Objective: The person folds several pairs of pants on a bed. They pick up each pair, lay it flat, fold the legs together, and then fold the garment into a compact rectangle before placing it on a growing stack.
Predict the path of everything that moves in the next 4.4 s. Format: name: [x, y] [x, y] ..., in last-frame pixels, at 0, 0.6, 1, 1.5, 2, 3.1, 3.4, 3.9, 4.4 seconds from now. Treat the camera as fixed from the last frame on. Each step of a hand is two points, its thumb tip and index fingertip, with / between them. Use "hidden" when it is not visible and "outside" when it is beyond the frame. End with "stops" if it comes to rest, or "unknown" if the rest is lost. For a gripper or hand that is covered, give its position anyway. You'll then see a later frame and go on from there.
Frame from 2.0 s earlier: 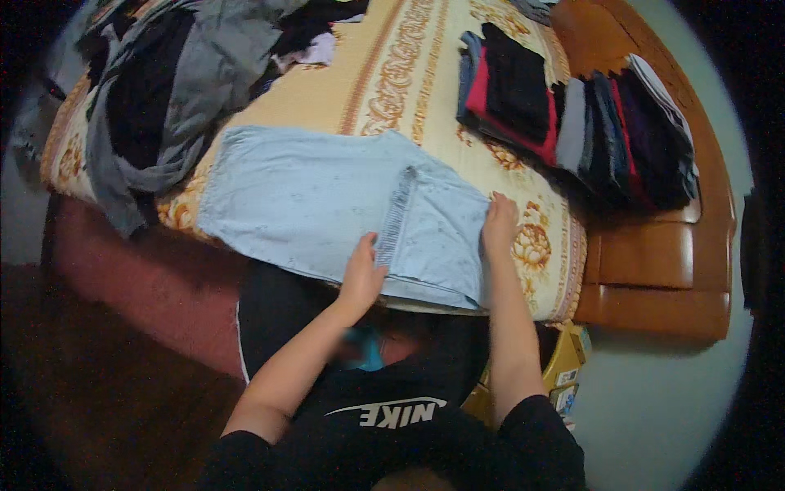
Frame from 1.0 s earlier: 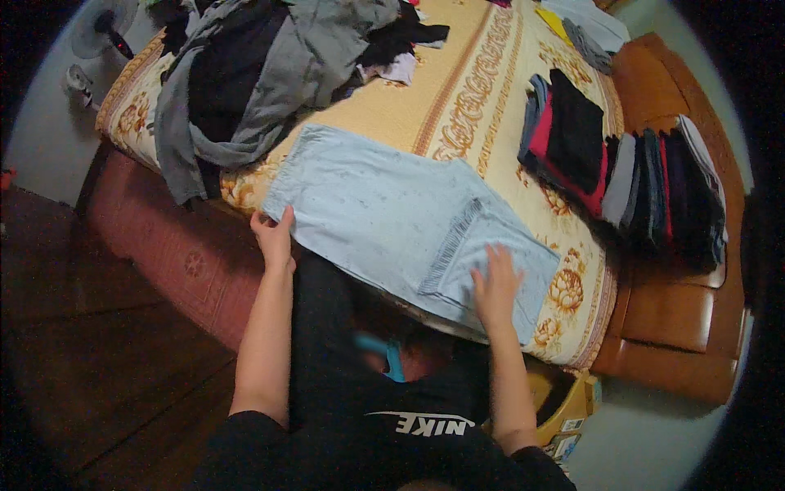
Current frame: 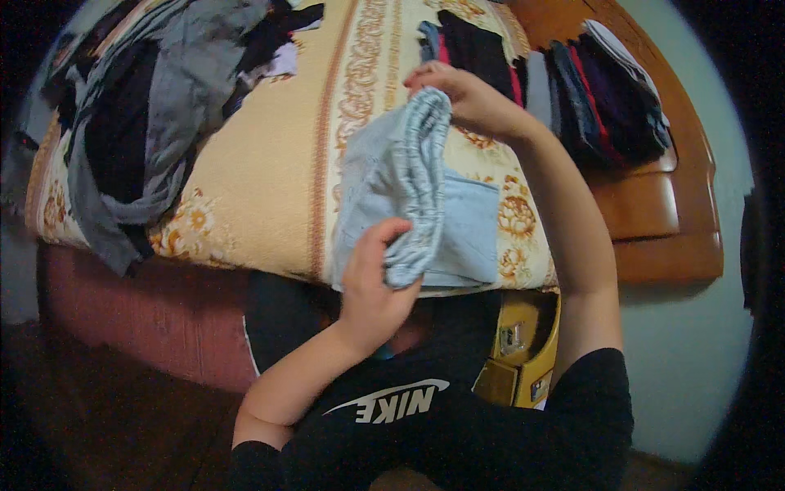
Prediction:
light blue patterned pants: [399, 196] [431, 223] [437, 220] [427, 221] [422, 222] [425, 232] [421, 247] [458, 241] [578, 267]
left hand: [417, 263]/[402, 227] [480, 279]/[498, 258] [390, 248]/[384, 215] [409, 182]/[404, 153] [379, 158]/[368, 133] [366, 240]/[361, 230] [352, 256]/[355, 253] [380, 259]/[376, 248] [432, 248]/[377, 182]
right hand: [417, 114]/[411, 100] [485, 191]/[479, 183] [471, 257]/[486, 234] [435, 207]/[450, 184] [459, 233]/[484, 220] [476, 234]/[472, 234] [477, 252]/[477, 250] [518, 226]/[509, 207] [589, 248]/[567, 197]

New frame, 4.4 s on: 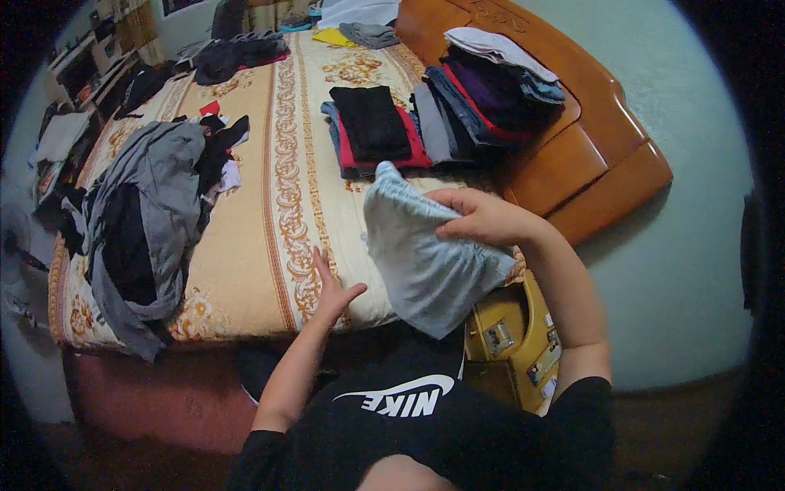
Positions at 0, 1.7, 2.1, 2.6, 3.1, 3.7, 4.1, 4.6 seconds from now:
light blue patterned pants: [427, 258] [353, 265] [376, 143] [380, 115] [380, 120] stops
gray sweatpants: [162, 203] [162, 203] [162, 203] [162, 203] [162, 203] [162, 203] [167, 187] [203, 207]
left hand: [367, 285]/[313, 250] [291, 268]/[303, 269] [311, 106]/[319, 111] [347, 124]/[345, 131] [347, 147]/[338, 149] [211, 230]/[209, 226] [164, 236]/[157, 241] [333, 220]/[335, 231]
right hand: [440, 239]/[412, 212] [398, 246]/[386, 246] [426, 129]/[416, 135] [421, 130]/[419, 127] [431, 138]/[432, 131] [336, 256]/[333, 239] [333, 258]/[329, 244] [353, 235]/[340, 237]

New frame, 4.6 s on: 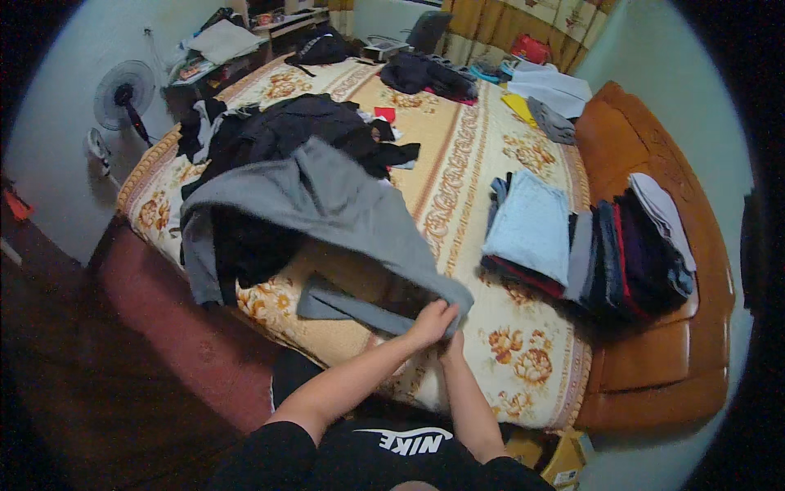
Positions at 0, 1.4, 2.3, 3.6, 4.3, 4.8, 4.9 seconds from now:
gray sweatpants: [337, 209] [400, 290] [411, 291] [460, 260] [428, 297] [413, 317] [413, 315]
left hand: [458, 307]/[451, 315] [412, 318]/[438, 317] [388, 307]/[383, 314] [356, 234]/[369, 228] [334, 303]/[348, 293] [318, 335]/[333, 322] [319, 334]/[331, 317]
right hand: [458, 320]/[445, 314] [464, 366]/[455, 354] [481, 354]/[502, 331] [528, 347]/[536, 337] [449, 343]/[462, 330] [487, 395]/[495, 394] [490, 389]/[504, 387]

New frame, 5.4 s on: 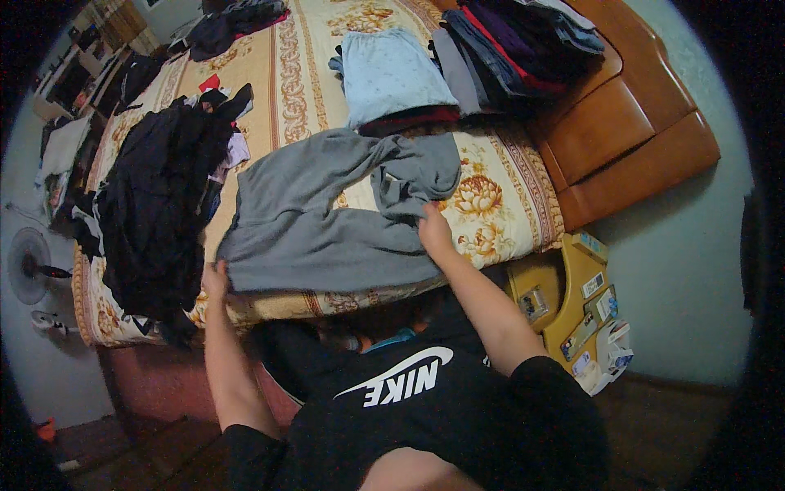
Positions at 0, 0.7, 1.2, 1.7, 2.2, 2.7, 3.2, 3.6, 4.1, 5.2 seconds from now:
gray sweatpants: [325, 221] [316, 228] [334, 238] [353, 239] [353, 241] [353, 240] [338, 236] [346, 235] [347, 238] [315, 238]
left hand: [228, 260]/[218, 262] [339, 279]/[342, 258] [323, 283]/[328, 276] [331, 292]/[338, 274] [335, 283]/[335, 272] [317, 218]/[317, 210] [299, 266]/[284, 249] [230, 293]/[213, 292] [231, 304]/[208, 303] [282, 254]/[266, 238]
right hand: [429, 220]/[431, 205] [458, 214]/[429, 211] [511, 206]/[498, 199] [522, 230]/[524, 230] [537, 224]/[541, 216] [497, 215]/[498, 210] [494, 214]/[498, 208] [442, 267]/[452, 239] [500, 252]/[503, 230] [375, 234]/[373, 209]

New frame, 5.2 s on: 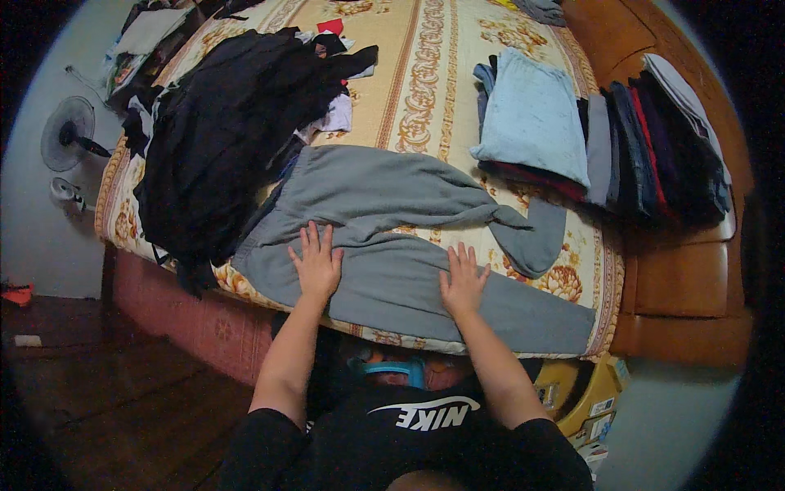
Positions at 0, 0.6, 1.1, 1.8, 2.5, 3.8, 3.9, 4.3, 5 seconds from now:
gray sweatpants: [380, 252] [383, 243] [356, 222] [374, 264] [363, 264] [426, 286] [427, 289] [441, 283] [461, 296]
left hand: [337, 251]/[327, 227] [309, 165]/[321, 140] [262, 119]/[267, 112] [255, 241]/[258, 234] [252, 228]/[250, 225] [405, 270]/[418, 258] [413, 265]/[424, 258] [436, 320]/[447, 301] [428, 295]/[441, 283]
right hand: [443, 273]/[453, 248] [480, 206]/[489, 191] [495, 172]/[502, 159] [462, 319]/[461, 311] [460, 304]/[458, 297] [525, 254]/[535, 246] [549, 266]/[551, 253] [547, 326]/[560, 321] [571, 343]/[573, 340]

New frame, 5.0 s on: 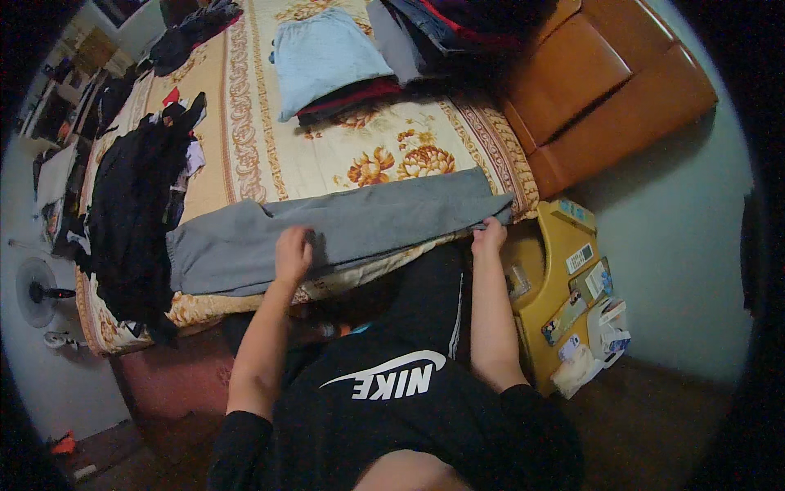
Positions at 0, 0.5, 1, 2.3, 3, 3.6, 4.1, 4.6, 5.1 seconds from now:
gray sweatpants: [334, 230] [339, 229] [336, 228] [333, 234] [322, 238] [326, 237] [350, 228] [342, 228] [344, 224]
left hand: [305, 244]/[309, 228] [294, 217]/[291, 214] [292, 214]/[283, 220] [284, 251]/[285, 238] [232, 210]/[242, 209] [249, 189]/[251, 189] [345, 199]/[336, 194] [328, 272]/[326, 252] [359, 266]/[363, 254]
right hand: [489, 214]/[491, 211] [507, 185]/[503, 181] [484, 192]/[494, 191] [478, 180]/[483, 188] [491, 171]/[482, 184] [488, 183]/[488, 188] [482, 175]/[490, 185] [483, 182]/[486, 185] [515, 165]/[521, 159]

